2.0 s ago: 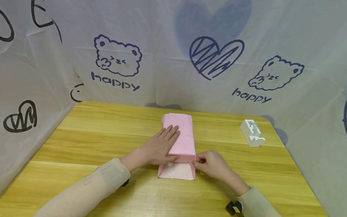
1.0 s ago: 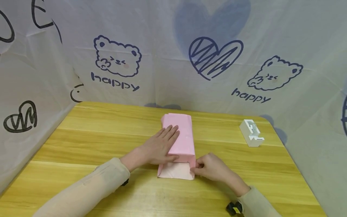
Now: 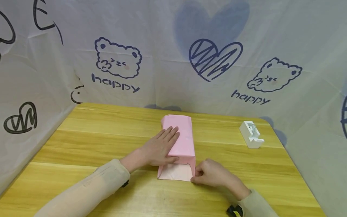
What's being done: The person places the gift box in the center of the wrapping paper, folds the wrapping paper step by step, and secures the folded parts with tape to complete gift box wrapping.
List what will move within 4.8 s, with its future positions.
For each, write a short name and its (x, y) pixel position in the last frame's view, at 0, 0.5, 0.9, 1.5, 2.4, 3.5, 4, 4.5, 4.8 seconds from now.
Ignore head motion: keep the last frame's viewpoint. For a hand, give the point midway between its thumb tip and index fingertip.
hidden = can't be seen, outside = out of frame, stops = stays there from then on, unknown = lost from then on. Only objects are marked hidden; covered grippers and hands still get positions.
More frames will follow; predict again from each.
right hand: (193, 177) (193, 174) (195, 159) (186, 149) (181, 147) (185, 148) stops

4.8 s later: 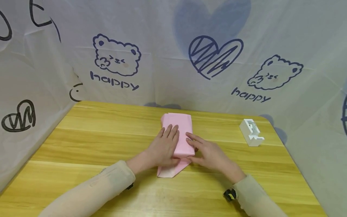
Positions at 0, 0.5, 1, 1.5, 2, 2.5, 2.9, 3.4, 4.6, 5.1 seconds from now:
left hand: (178, 143) (178, 143) (178, 143) (178, 143) (178, 143) (178, 143) (178, 143) (178, 143) (161, 154) (163, 155)
right hand: (185, 147) (189, 163) (177, 179) (175, 183) (179, 176) (181, 175) (186, 162) (185, 145) (182, 144) unknown

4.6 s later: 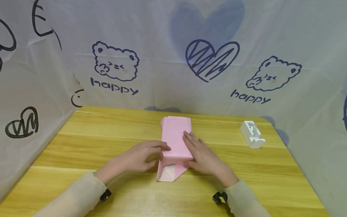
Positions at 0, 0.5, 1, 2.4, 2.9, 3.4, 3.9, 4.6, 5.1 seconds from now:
left hand: (160, 158) (162, 158) (166, 155) (176, 147) (176, 147) unknown

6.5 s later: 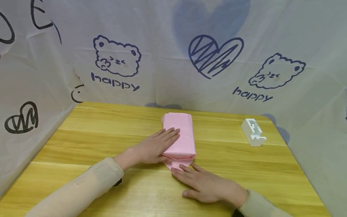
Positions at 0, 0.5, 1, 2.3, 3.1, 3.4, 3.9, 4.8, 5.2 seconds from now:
right hand: (176, 179) (176, 181) (184, 160) (180, 148) (179, 146) (179, 146) (179, 145) (191, 140) (233, 130)

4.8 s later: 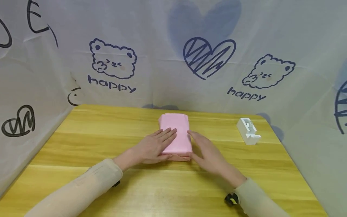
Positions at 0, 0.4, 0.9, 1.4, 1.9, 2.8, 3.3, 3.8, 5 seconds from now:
right hand: (187, 139) (228, 129) (250, 133) (248, 134) (249, 133) (247, 134) (247, 136) (248, 137) (250, 142)

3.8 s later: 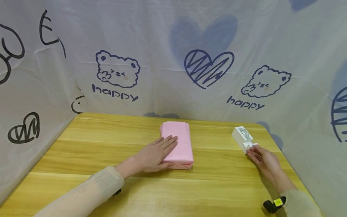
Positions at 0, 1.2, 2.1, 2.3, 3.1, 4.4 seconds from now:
piece of clear tape: hidden (253, 153) (252, 151) (252, 152) (252, 154) (181, 162)
right hand: (248, 144) (250, 149) (246, 150) (246, 151) (245, 151) (180, 160)

